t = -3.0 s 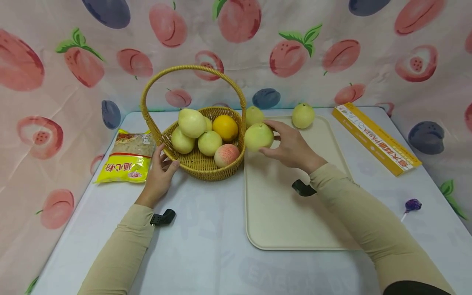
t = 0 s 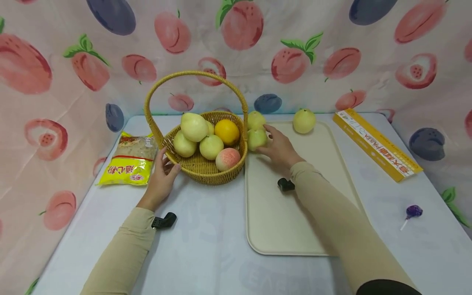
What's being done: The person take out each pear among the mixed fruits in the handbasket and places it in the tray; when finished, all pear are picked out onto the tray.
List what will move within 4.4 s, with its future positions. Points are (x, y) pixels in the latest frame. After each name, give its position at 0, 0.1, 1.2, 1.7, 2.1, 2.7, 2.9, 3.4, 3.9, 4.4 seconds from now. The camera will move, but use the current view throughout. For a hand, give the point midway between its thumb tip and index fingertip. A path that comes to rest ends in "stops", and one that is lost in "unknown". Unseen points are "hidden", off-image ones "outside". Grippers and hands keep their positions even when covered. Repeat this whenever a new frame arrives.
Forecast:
right hand: (260, 136) (262, 136) (254, 142) (233, 136) (215, 128) (202, 123) (198, 121) (191, 123) stops

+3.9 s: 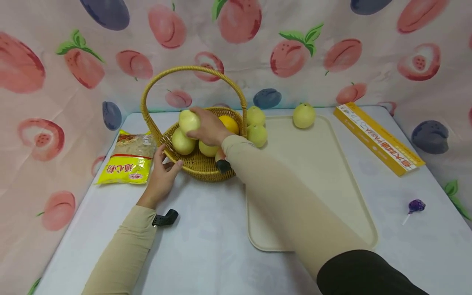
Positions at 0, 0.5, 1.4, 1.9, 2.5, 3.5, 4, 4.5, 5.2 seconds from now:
large pale yellow pear: (191, 122) (192, 123) (205, 127) (227, 136) (265, 137) (311, 137) stops
right hand: (189, 121) (191, 121) (203, 126) (227, 134) (268, 136) (310, 136) (312, 134) (312, 132) (311, 130)

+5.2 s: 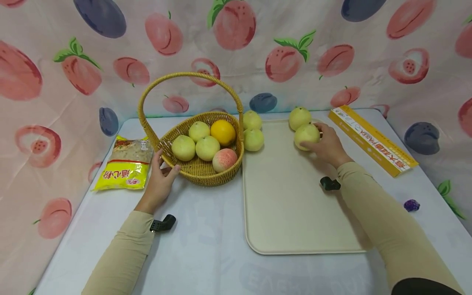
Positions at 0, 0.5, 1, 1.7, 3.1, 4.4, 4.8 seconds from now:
right hand: (307, 133) (308, 132) (309, 131) (309, 130) (289, 132) (215, 147) (208, 146)

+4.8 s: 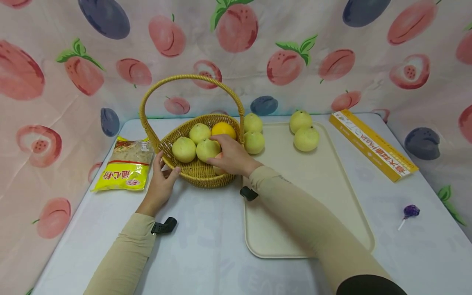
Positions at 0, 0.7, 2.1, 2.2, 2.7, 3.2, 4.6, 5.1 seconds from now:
yellow-green pear: (208, 151) (208, 151) (204, 153) (203, 153) (203, 148) (202, 143) (227, 147) (241, 153)

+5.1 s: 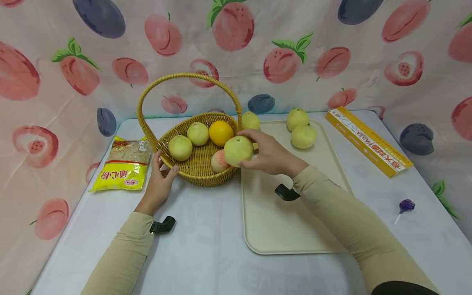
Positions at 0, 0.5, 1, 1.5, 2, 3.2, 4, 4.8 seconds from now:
yellow-green pear: (238, 152) (251, 155) (259, 160) (260, 162) (257, 161) (253, 158) stops
right hand: (240, 149) (253, 151) (259, 157) (260, 159) (259, 158) (256, 155) (260, 153) (255, 148)

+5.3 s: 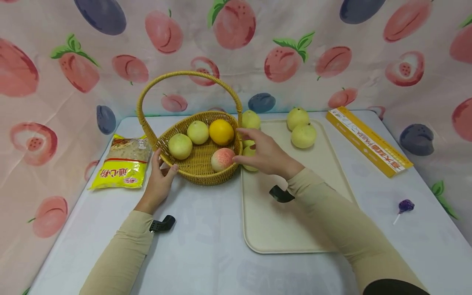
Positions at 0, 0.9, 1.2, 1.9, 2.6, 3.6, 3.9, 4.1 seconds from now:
right hand: (236, 144) (196, 121) (195, 115) (196, 125) (194, 129) (192, 133) stops

